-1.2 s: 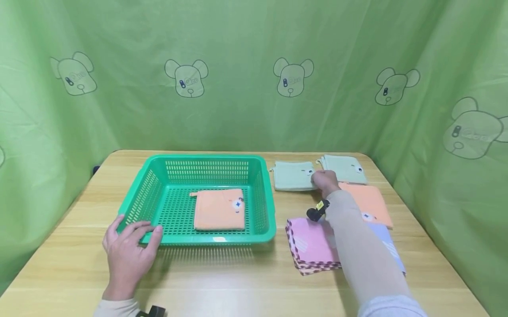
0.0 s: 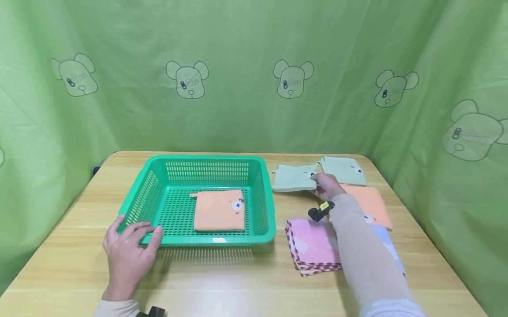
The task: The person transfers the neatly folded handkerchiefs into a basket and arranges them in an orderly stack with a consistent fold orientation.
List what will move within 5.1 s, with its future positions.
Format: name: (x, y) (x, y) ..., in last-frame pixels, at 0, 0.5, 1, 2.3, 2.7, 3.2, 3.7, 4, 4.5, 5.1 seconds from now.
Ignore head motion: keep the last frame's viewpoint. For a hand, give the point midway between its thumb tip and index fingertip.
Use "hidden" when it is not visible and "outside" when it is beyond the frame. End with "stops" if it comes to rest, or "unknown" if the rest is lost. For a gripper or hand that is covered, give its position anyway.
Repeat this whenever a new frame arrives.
light green folded handkerchief: (295, 178) (296, 176) (298, 174) (299, 168) (298, 166) (295, 164) (295, 162) (295, 162) stops
right hand: (322, 176) (322, 171) (322, 169) (323, 158) (321, 157) (320, 154) (319, 152) (319, 152) stops

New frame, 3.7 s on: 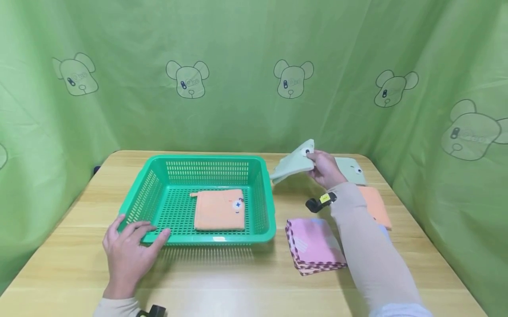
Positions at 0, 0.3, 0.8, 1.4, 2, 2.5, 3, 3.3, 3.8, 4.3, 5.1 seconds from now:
light green folded handkerchief: (294, 162) (294, 161) (295, 159) (294, 158) (293, 156) (294, 153) (294, 151) (294, 150) (292, 148) (288, 147) (279, 149)
right hand: (319, 152) (318, 151) (320, 150) (319, 148) (317, 146) (317, 144) (319, 140) (318, 139) (316, 136) (313, 135) (304, 136)

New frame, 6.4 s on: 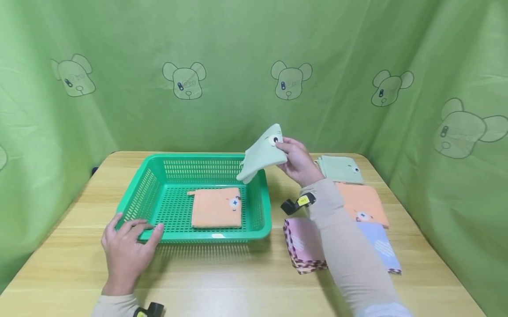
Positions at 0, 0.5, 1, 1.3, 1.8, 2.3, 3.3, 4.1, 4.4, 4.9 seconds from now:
light green folded handkerchief: (263, 153) (258, 153) (250, 154) (246, 155) (241, 157) (236, 161) (224, 167) (215, 172) (214, 175) (210, 180)
right hand: (287, 140) (283, 140) (276, 141) (272, 142) (266, 144) (260, 146) (249, 151) (238, 157) (236, 159) (231, 164)

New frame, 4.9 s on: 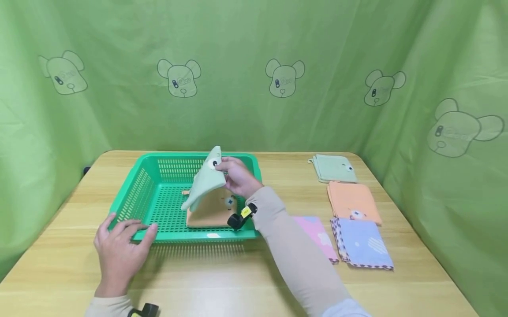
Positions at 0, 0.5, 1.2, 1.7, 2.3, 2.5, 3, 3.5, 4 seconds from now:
light green folded handkerchief: (206, 179) (203, 183) (203, 192) (205, 197) (206, 200) (207, 201) (209, 202) stops
right hand: (227, 163) (222, 169) (222, 181) (229, 186) (237, 192) (239, 192) (242, 191) (243, 186) (243, 181)

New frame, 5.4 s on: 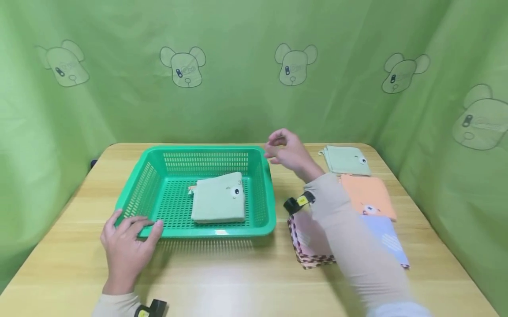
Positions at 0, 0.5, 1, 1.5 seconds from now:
right hand: (279, 144) (320, 141) (334, 145) (346, 154)

